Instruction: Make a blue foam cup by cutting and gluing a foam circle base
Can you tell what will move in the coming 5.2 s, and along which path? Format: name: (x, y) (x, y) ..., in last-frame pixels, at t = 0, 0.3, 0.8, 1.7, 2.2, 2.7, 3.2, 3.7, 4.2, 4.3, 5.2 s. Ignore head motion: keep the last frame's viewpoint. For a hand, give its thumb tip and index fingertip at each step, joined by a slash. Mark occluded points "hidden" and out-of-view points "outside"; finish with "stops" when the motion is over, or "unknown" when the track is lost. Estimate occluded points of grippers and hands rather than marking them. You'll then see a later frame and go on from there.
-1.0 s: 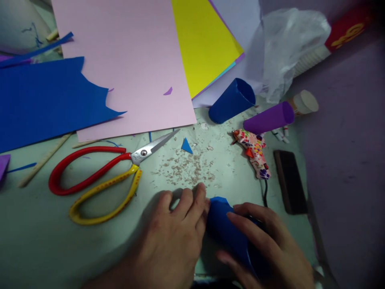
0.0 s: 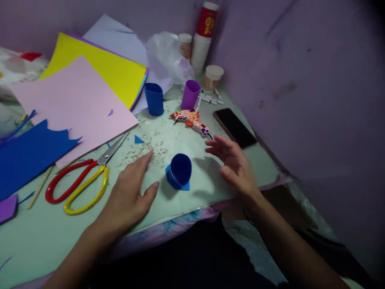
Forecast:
blue foam cup with base: (179, 173) (179, 173) (181, 172) (181, 170) (182, 178) (177, 153) (142, 186) (149, 181) (187, 176) (184, 176) (190, 176)
left hand: (156, 182)/(154, 154) (172, 190)/(179, 157) (174, 186)/(178, 175) (170, 181)/(165, 185) (154, 188)/(153, 157) (125, 148)/(138, 145) (118, 149)/(145, 146) (116, 148)/(144, 147) (152, 179)/(158, 179) (159, 177)/(167, 179) (180, 164)/(176, 159)
right hand: (216, 173)/(213, 137) (195, 190)/(196, 149) (184, 192)/(182, 149) (183, 191)/(171, 153) (188, 204)/(174, 147) (177, 160)/(183, 128) (129, 212)/(135, 178) (144, 179)/(144, 172) (180, 181)/(183, 171) (178, 183)/(182, 173) (184, 181)/(181, 175)

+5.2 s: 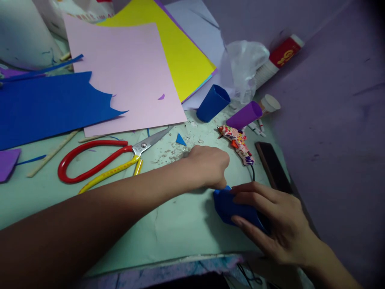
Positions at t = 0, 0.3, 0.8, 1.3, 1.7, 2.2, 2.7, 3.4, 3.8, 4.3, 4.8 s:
blue foam cup with base: (238, 210) (237, 209) (240, 208) (247, 205) (245, 174) (196, 148) (198, 160) (200, 158) (215, 167) (225, 166) (212, 172)
left hand: (219, 186)/(220, 179) (224, 185)/(222, 179) (222, 186)/(218, 181) (243, 208)/(240, 164) (272, 184)/(229, 153) (220, 151)/(189, 131) (211, 169)/(193, 142) (207, 171)/(184, 135) (215, 168)/(193, 142) (223, 169)/(207, 136) (212, 190)/(210, 144)
right hand: (235, 216)/(232, 207) (237, 215)/(233, 208) (261, 259)/(264, 179) (292, 222)/(296, 207) (294, 219)/(293, 199) (222, 157)/(211, 151) (216, 158)/(209, 145) (210, 181)/(205, 143) (239, 170)/(215, 144) (249, 179)/(227, 139) (209, 205)/(214, 150)

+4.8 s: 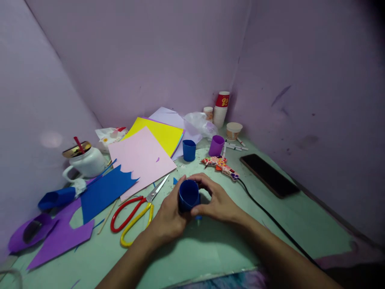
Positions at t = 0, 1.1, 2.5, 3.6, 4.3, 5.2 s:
blue foam cup with base: (189, 197) (198, 208) (193, 217) (192, 200) (201, 190) (193, 191)
left hand: (196, 209)/(189, 179) (196, 219)/(193, 188) (178, 184)/(194, 187) (179, 184)/(193, 186) (191, 194)/(185, 184) (189, 192)/(186, 178)
right hand: (187, 217)/(185, 183) (220, 164)/(213, 164) (192, 232)/(183, 214) (191, 222)/(195, 172) (190, 198)/(193, 173) (186, 204)/(189, 174)

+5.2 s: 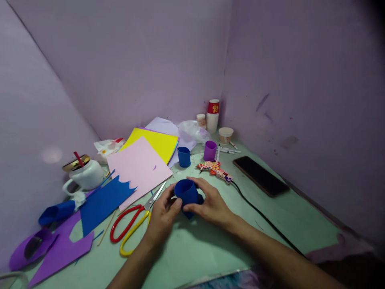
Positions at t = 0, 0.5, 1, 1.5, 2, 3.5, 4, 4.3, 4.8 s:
blue foam cup with base: (187, 197) (190, 200) (190, 202) (192, 206) (189, 202) (203, 185) (203, 186) (201, 192) (201, 199)
scissors with red and yellow handles: (143, 212) (143, 212) (143, 212) (143, 212) (143, 212) (138, 201) (152, 194) (157, 197) (165, 202)
left hand: (183, 198)/(181, 185) (188, 205)/(184, 189) (188, 202)/(185, 190) (187, 204)/(184, 183) (196, 209)/(190, 189) (137, 209)/(133, 198) (158, 187)/(158, 178) unknown
right hand: (182, 210)/(184, 181) (192, 207)/(189, 188) (192, 206)/(189, 191) (194, 218)/(184, 190) (188, 214)/(185, 188) (202, 183)/(197, 175) (203, 182)/(197, 174) (202, 189)/(194, 179) (203, 194)/(189, 189)

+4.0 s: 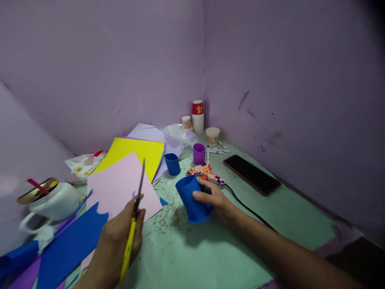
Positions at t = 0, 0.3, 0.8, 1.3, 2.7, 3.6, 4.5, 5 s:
blue foam cup with base: (193, 199) (192, 206) (192, 217) (192, 215) (189, 201) (185, 203) (187, 198) (188, 198)
scissors with red and yellow handles: (134, 218) (141, 222) (150, 226) (150, 226) hidden (160, 226) (154, 227) (155, 232)
right hand: (193, 195)/(186, 185) (192, 204)/(183, 191) (194, 211)/(178, 204) (193, 211)/(179, 202) (184, 209)/(184, 185) (179, 217)/(181, 191) (187, 211)/(187, 189) (187, 210)/(188, 189)

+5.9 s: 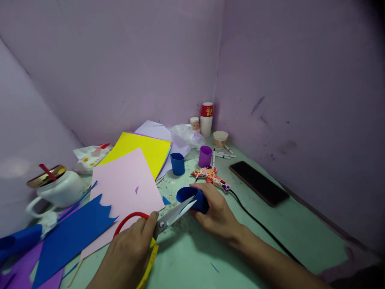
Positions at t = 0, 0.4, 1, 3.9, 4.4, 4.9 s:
right hand: (192, 208)/(189, 187) (191, 209)/(189, 190) (191, 208)/(189, 184) (183, 221)/(183, 189) stops

